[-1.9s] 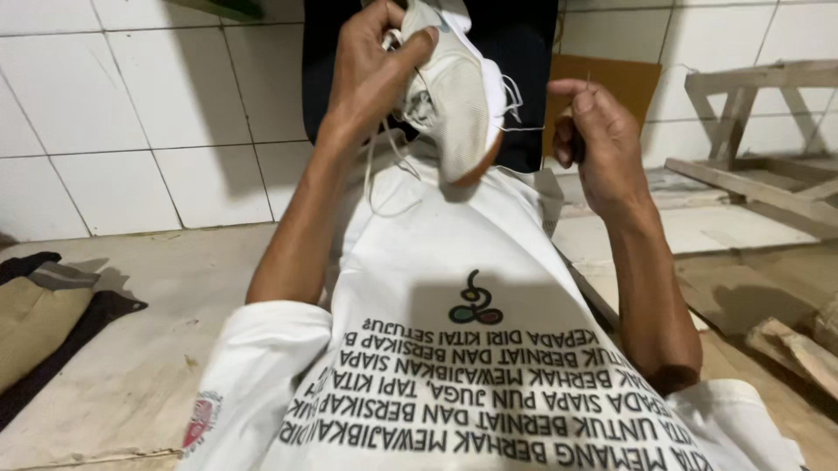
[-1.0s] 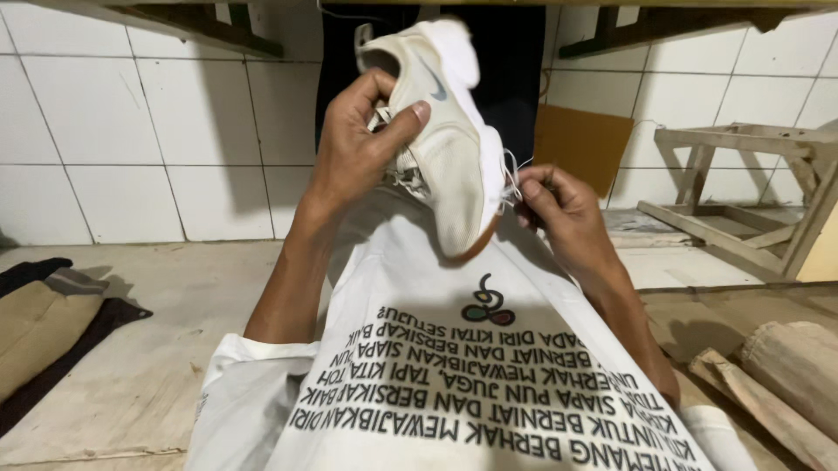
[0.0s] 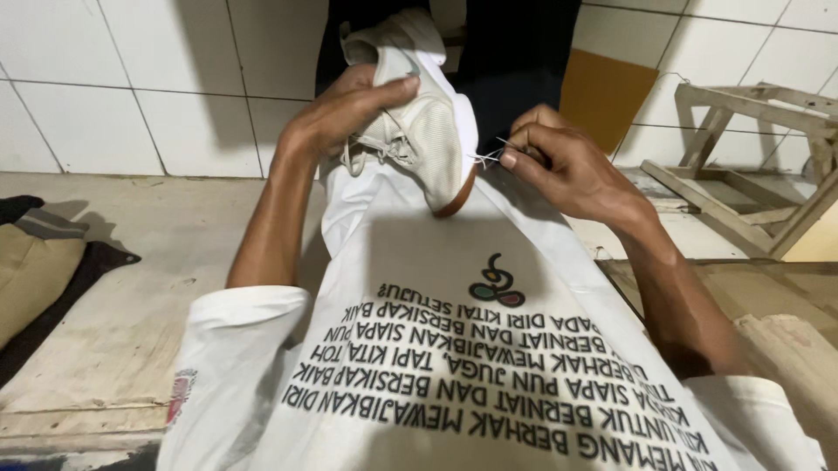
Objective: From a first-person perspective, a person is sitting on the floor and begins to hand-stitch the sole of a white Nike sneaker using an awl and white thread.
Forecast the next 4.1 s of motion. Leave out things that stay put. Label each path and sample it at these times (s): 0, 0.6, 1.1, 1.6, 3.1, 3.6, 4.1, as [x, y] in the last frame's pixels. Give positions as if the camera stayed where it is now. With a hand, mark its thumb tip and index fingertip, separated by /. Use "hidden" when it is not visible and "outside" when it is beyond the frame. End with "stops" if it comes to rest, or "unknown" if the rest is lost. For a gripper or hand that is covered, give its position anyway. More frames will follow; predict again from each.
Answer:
white Nike sneaker: [422, 107] [434, 101] [439, 105] [450, 56] [484, 45] [474, 51] [476, 47]
wooden-handled awl: [526, 150] [624, 153] hidden hidden hidden hidden hidden
white thread: [487, 158] [537, 138] [529, 150] [536, 112] [588, 85] hidden hidden
left hand: [420, 90]/[424, 112] [433, 148]/[371, 121] [430, 148]/[397, 141] [440, 93]/[422, 108] [492, 56]/[478, 23] [469, 56]/[473, 41] [462, 75]/[383, 73]
right hand: [508, 167]/[510, 170] [613, 144]/[607, 159] [586, 155]/[563, 163] [556, 129]/[552, 128] [711, 10]/[708, 13] unknown

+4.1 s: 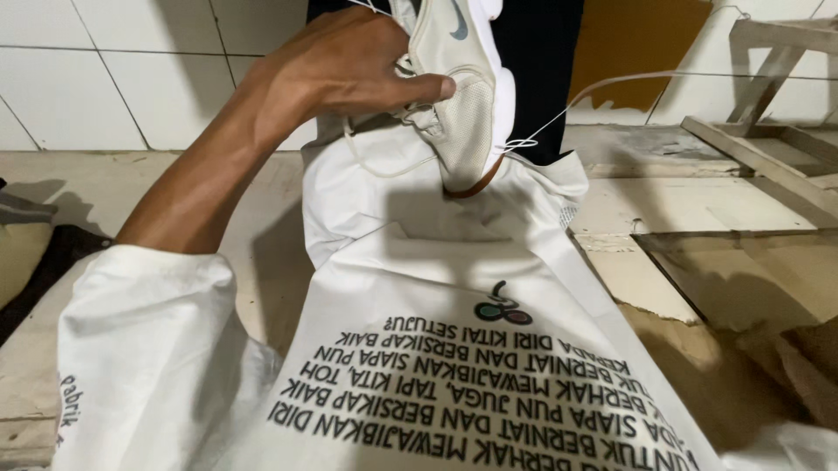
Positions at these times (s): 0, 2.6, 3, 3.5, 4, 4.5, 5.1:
white Nike sneaker: [465, 65] [444, 59] [471, 43] [456, 49] [455, 52] [467, 52] [465, 42]
wooden-handled awl: hidden hidden hidden [573, 121] [550, 132] [539, 148] [538, 138]
white thread: hidden [472, 109] [518, 86] [526, 121] [558, 103] stops
left hand: [451, 93]/[374, 91] outside outside [449, 102]/[448, 69] [453, 108]/[454, 54] [464, 112]/[464, 60] [459, 102]/[455, 82]

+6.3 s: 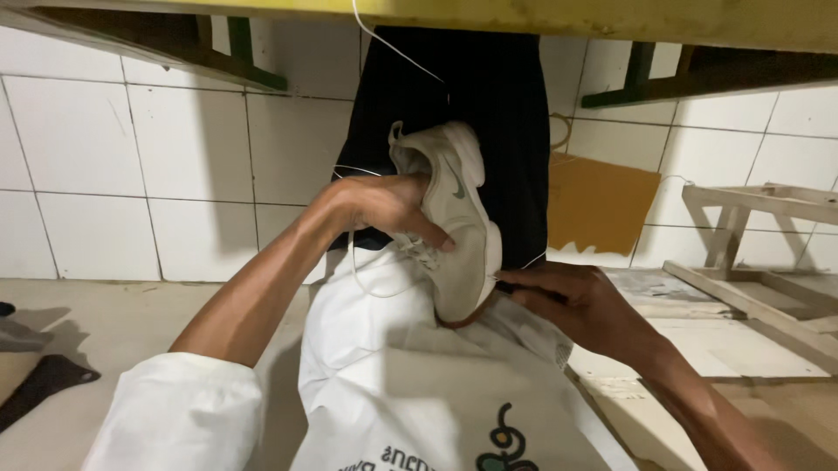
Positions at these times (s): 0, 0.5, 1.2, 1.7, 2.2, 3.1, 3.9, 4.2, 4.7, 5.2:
wooden-handled awl: [521, 288] [518, 291] [522, 296] [519, 293] [521, 298] [506, 298] [509, 305] [528, 297] [543, 300] [558, 302]
white thread: [534, 260] [534, 260] [534, 260] [534, 260] [534, 260] [534, 260] [534, 260] [388, 193] [380, 202] [385, 200]
left hand: [452, 265]/[457, 228] [449, 267]/[452, 232] [455, 261]/[450, 230] [438, 265]/[447, 228] [440, 253]/[447, 222] [451, 266]/[461, 247] [470, 270]/[473, 260] [375, 175]/[394, 167] [381, 204]/[386, 199] [373, 198]/[375, 200]
right hand: [520, 310]/[503, 285] [521, 306]/[500, 286] [520, 304]/[501, 292] [521, 300]/[499, 286] [520, 309]/[505, 297] [505, 308]/[515, 329] [493, 312]/[497, 310] [508, 304]/[511, 310] [466, 277]/[476, 240] [432, 294]/[432, 289]

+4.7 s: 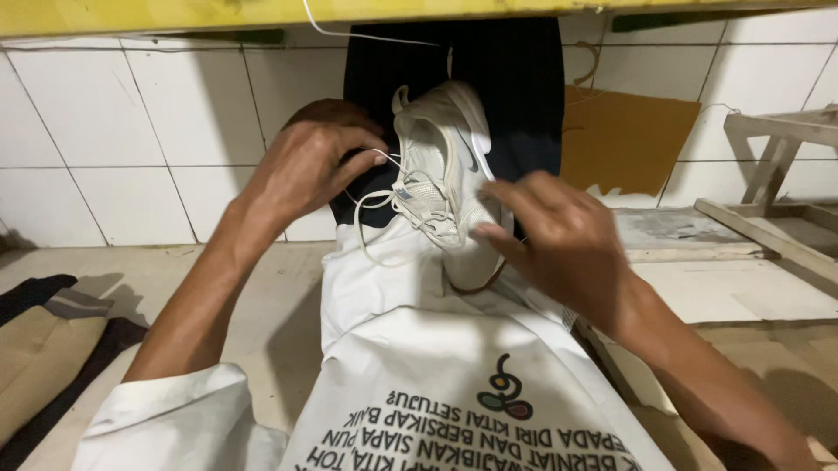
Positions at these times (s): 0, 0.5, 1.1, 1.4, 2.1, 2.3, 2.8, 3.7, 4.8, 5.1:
white Nike sneaker: [452, 181] [455, 182] [461, 173] [470, 172] [477, 177] [476, 178] [478, 172] [472, 164] [470, 159] [469, 167]
wooden-handled awl: [554, 252] [569, 254] [569, 254] [569, 254] [542, 245] [543, 248] [551, 244] hidden [570, 237] [550, 238]
white thread: [389, 158] [393, 158] [383, 187] [364, 147] [367, 138] [366, 140] [366, 141] [358, 132] [535, 219] [523, 228]
left hand: [389, 161]/[394, 156] [380, 156]/[383, 158] [409, 159]/[423, 166] [452, 194]/[457, 195] [471, 233]/[500, 210] [474, 232]/[502, 208] [431, 204]/[454, 183] [429, 218]/[446, 196] [455, 202]/[472, 174] [460, 205]/[457, 186]
right hand: [475, 232]/[485, 194] [442, 250]/[442, 245] [446, 244]/[466, 244] [443, 245]/[437, 243] [537, 260]/[526, 242] [537, 256]/[524, 245] [533, 256]/[528, 240] [521, 249]/[523, 211] [553, 257]/[544, 216] [534, 251]/[534, 234]

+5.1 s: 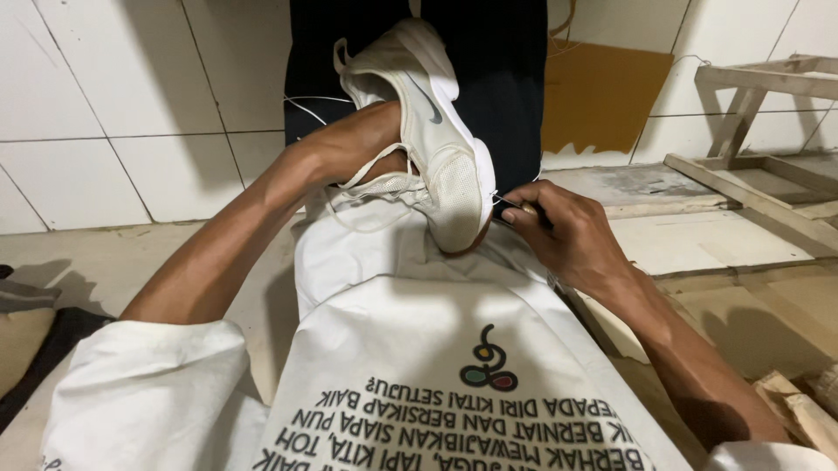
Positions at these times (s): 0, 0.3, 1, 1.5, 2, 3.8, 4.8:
wooden-handled awl: [526, 208] [523, 196] [582, 206] [561, 196] hidden hidden hidden
white thread: [498, 198] [497, 187] [523, 194] [511, 181] [513, 185] [524, 210] [506, 201]
left hand: [429, 177]/[425, 155] [427, 182]/[414, 172] [423, 168]/[408, 160] [374, 127]/[376, 122] [308, 86]/[323, 72] [310, 100]/[322, 128] [315, 53]/[328, 85]
right hand: [510, 222]/[509, 203] [506, 213]/[504, 181] [574, 221]/[554, 200] [537, 209]/[546, 179] [540, 206]/[550, 197] [756, 149]/[758, 136] [605, 188]/[602, 172]

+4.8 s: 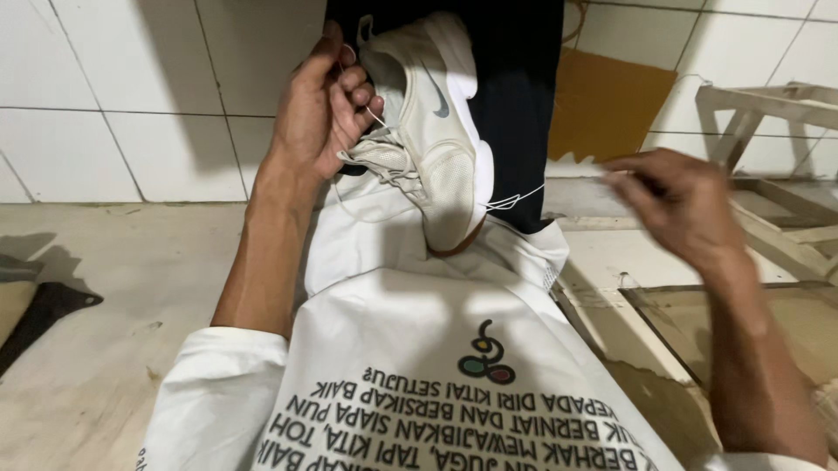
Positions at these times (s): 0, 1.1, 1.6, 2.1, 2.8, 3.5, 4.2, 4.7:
white Nike sneaker: [435, 131] [435, 131] [438, 136] [422, 130] [447, 137] [439, 124] [448, 129] [454, 126]
wooden-handled awl: hidden [561, 198] [526, 193] [592, 191] [667, 190] [589, 201] [509, 218] [512, 215]
white thread: [515, 200] [498, 204] [347, 98] [329, 114] [513, 194] stops
left hand: [338, 35]/[349, 68] [303, 24]/[310, 38] unknown
right hand: [615, 193]/[613, 177] [512, 201]/[519, 188] [483, 185]/[491, 186] [466, 186]/[475, 185] [627, 195]/[658, 159] [581, 219]/[576, 186] [510, 234]/[491, 205] [515, 228]/[495, 201]

